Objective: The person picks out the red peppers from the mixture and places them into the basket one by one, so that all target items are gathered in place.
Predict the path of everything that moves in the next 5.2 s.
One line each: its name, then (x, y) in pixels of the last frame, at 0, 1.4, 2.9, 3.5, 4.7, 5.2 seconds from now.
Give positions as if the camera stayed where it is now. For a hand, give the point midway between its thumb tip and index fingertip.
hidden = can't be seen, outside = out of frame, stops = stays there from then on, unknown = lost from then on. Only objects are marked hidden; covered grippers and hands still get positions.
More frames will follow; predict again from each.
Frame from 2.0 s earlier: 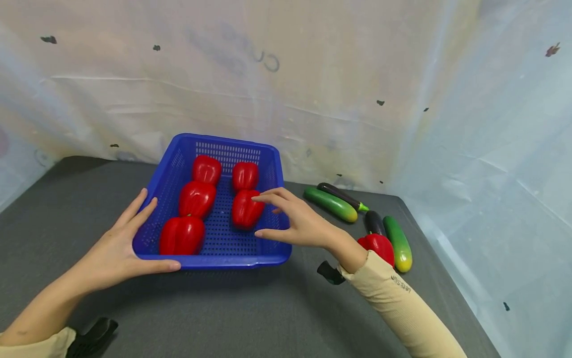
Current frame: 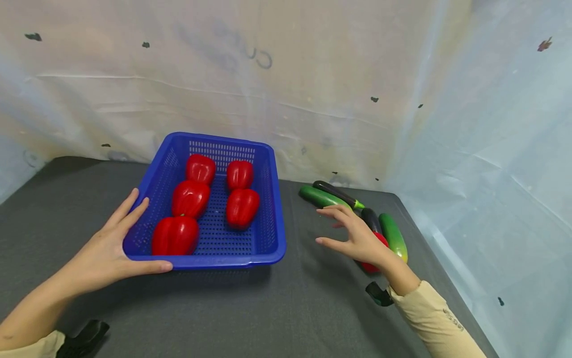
red bell pepper: (372, 251) (367, 251) (359, 251) (352, 249) (328, 229) (318, 223)
right hand: (314, 228) (348, 244) (353, 252) (346, 249) (324, 232) (315, 227)

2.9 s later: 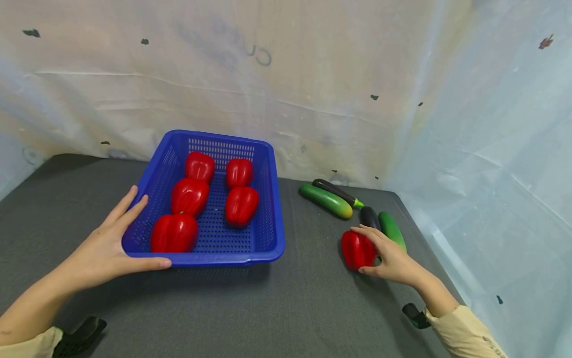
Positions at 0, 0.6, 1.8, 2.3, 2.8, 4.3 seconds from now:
red bell pepper: (358, 250) (351, 247) (327, 227) (317, 221) (310, 216) (264, 213)
right hand: (352, 250) (345, 247) (323, 230) (314, 225) (308, 219) (259, 213)

